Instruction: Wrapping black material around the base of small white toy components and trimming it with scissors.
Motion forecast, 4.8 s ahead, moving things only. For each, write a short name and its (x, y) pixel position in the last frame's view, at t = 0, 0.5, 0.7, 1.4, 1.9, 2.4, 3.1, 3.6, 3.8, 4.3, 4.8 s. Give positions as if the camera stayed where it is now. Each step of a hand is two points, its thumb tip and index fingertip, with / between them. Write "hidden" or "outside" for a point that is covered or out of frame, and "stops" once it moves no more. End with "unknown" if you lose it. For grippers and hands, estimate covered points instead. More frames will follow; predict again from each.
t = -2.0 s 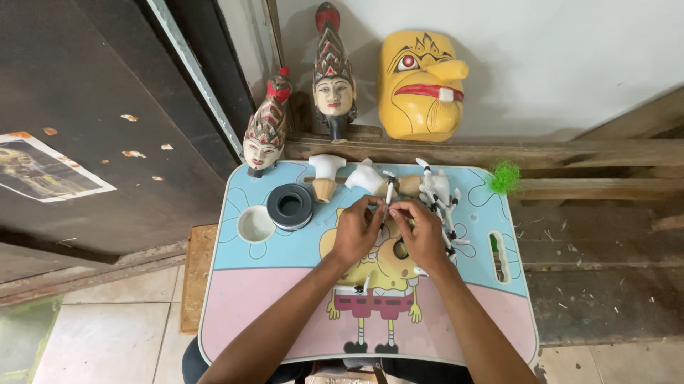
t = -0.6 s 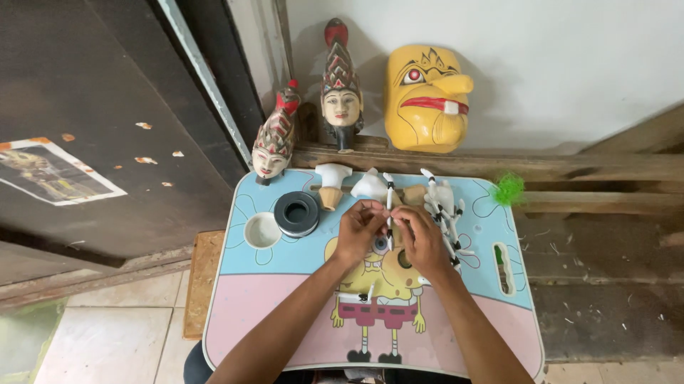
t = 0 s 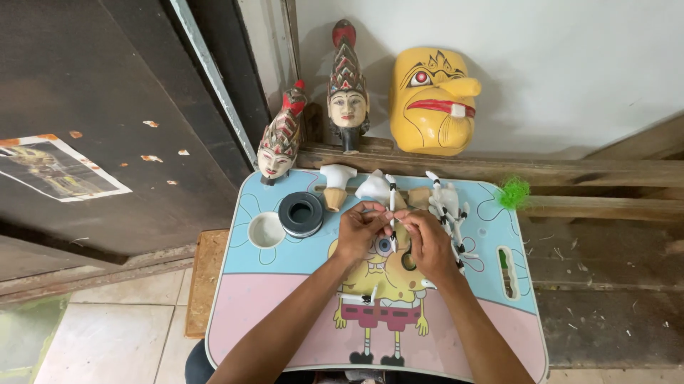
white jointed puppet arm with black bands: (392, 213) (394, 213) (392, 212) (392, 216) (390, 216) (380, 207) (375, 205) (379, 208) (382, 213) (386, 215) (389, 218)
black-handled scissors: (408, 258) (408, 258) (408, 258) (408, 258) (408, 258) (414, 245) (402, 241) (398, 242) (399, 239) (403, 246) (404, 250)
left hand: (392, 214)/(385, 210) (398, 216)/(397, 205) (399, 218)/(402, 208) (398, 221)/(397, 213) (399, 217)/(393, 204) (389, 208)/(383, 195) (384, 208)/(377, 195) (386, 210)/(378, 198) (391, 213)/(381, 202) (401, 220)/(391, 207) (404, 223)/(395, 209)
right hand: (409, 222)/(402, 222) (418, 216)/(413, 218) (414, 216)/(409, 219) (418, 212)/(413, 216) (429, 221)/(427, 214) (410, 258)/(417, 236) (403, 260)/(417, 206) (402, 259)/(408, 210) (403, 259)/(409, 209) (403, 262)/(406, 205) (403, 267)/(402, 211)

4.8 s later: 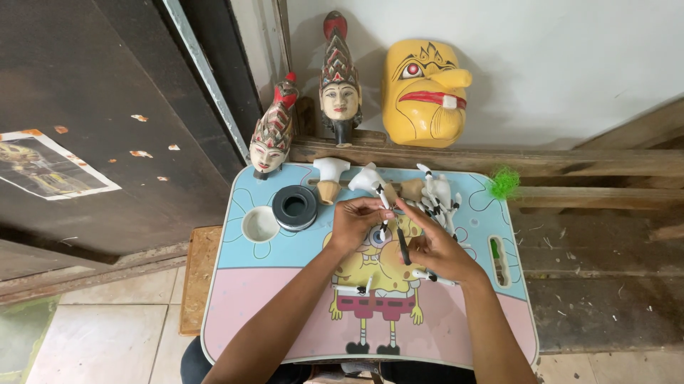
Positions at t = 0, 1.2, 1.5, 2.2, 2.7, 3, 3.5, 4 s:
white jointed puppet arm with black bands: (385, 209) (385, 209) (386, 208) (389, 209) (390, 211) (390, 212) (375, 199) (369, 187)
black-handled scissors: (401, 238) (402, 236) (404, 235) (406, 237) (406, 236) (408, 231) (413, 229) (411, 235)
left hand: (399, 214)/(390, 201) (398, 213)/(389, 200) (397, 212)/(389, 199) (399, 215)/(391, 201) (401, 217)/(393, 204) (401, 217)/(394, 204) (382, 202)/(376, 188) (377, 197)/(372, 186)
right hand: (400, 257)/(398, 201) (402, 255)/(401, 210) (403, 255)/(400, 212) (405, 254)/(399, 213) (407, 253)/(401, 217) (406, 248)/(401, 216) (408, 249)/(411, 212) (417, 252)/(414, 227)

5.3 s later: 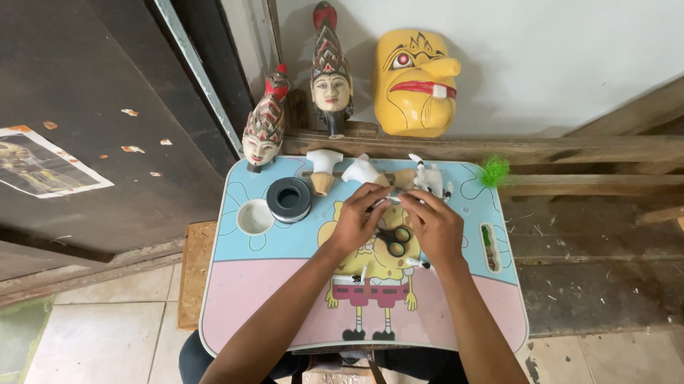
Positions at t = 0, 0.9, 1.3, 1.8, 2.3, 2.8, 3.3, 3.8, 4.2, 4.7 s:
white jointed puppet arm with black bands: (392, 199) (389, 203) (377, 264) stops
dark gray thread spool: (289, 199) (289, 199) (289, 199) (289, 199) (289, 199) (289, 199) (289, 199) (305, 212) (308, 214) (295, 215)
white puppet forearm with black band: (420, 263) (420, 263) (420, 263) (413, 273) (405, 293) stops
left hand: (390, 200)/(394, 188) (371, 186)/(371, 182) (369, 188)/(365, 182) (356, 185)/(360, 180) (333, 185)/(343, 178) (351, 200)/(357, 192) (356, 200)/(361, 193) (382, 209)/(382, 198) (376, 211)/(375, 213) (372, 204)/(376, 205)
right hand: (405, 202)/(398, 197) (407, 215)/(401, 206) (405, 260)/(412, 247) (402, 273)/(402, 262) (386, 246)/(384, 246) (350, 217)/(349, 207) (344, 218)/(344, 209) (391, 209)/(385, 198) (407, 198)/(402, 194) (420, 192)/(416, 191)

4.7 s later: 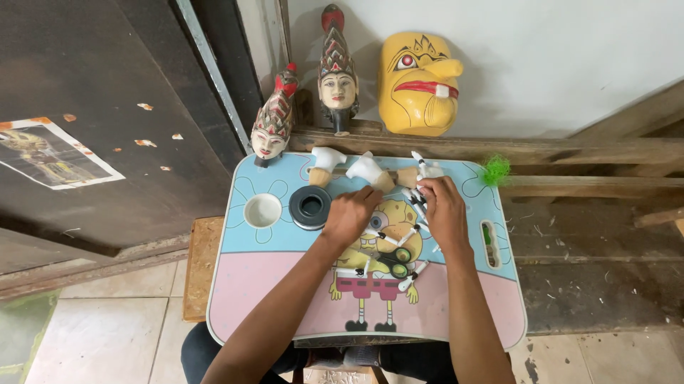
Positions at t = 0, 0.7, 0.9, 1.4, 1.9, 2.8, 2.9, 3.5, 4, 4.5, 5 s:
black-handled scissors: (390, 259) (390, 259) (390, 259) (390, 259) (390, 259) (384, 257) (386, 255) (389, 224) (387, 221) stops
left hand: (376, 198)/(380, 200) (362, 188)/(365, 186) (363, 188)/(365, 187) (362, 187)/(363, 186) (361, 186)/(363, 184) (364, 189)/(365, 185) (363, 187)/(363, 185) (363, 189)/(362, 186) (367, 189)/(365, 187) (372, 193)/(371, 190) (375, 196)/(376, 194)
right hand: (423, 187)/(419, 186) (429, 186)/(425, 178) (436, 187)/(431, 178) (437, 186)/(434, 177) (445, 186)/(439, 177) (401, 268)/(392, 254) (400, 267)/(388, 255) (388, 244)/(384, 203) (381, 232)/(382, 187) (379, 229)/(378, 187) (381, 231)/(376, 202)

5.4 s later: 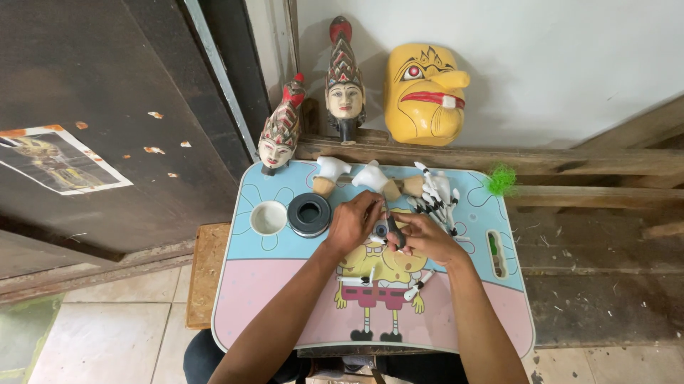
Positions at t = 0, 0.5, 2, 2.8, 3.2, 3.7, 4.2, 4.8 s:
black-handled scissors: (392, 226) (397, 220) (414, 206) (401, 222) (401, 225) (399, 224) (394, 219) (394, 219)
left hand: (381, 203)/(382, 202) (373, 197)/(373, 195) (380, 197)/(380, 194) (387, 199)/(386, 198) (385, 200)/(385, 198) (386, 199)/(386, 197) (384, 200)/(385, 195) (399, 223)/(401, 212)
right hand: (388, 239)/(380, 214) (390, 235)/(384, 210) (401, 217)/(412, 200) (409, 229)/(404, 221) (412, 233)/(406, 226) (409, 229)/(401, 219) (373, 262)/(371, 252) (402, 220)/(404, 219)

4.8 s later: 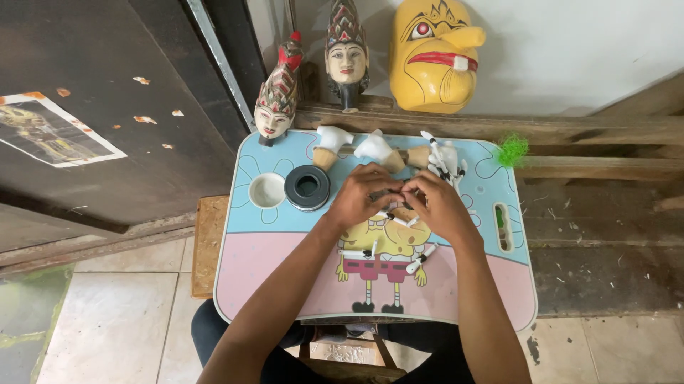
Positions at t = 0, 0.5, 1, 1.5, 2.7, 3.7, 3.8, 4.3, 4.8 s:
white puppet arm piece with black band: (361, 253) (361, 253) (361, 253) (361, 253) (363, 236) (410, 173) (406, 177) (401, 177) (400, 177)
white puppet forearm with black band: (421, 259) (421, 259) (421, 259) (421, 259) (417, 211) (396, 225) stops
left hand: (402, 197)/(404, 186) (399, 191)/(401, 191) (397, 187)/(401, 185) (394, 183)/(396, 182) (391, 179)/(395, 176) (385, 172)/(387, 170) stops
right hand: (406, 195)/(407, 194) (408, 187)/(409, 187) (406, 184)/(403, 181) (401, 192)/(400, 187) (390, 213)/(395, 211) (406, 179)/(408, 169) (401, 180)/(405, 171) stops

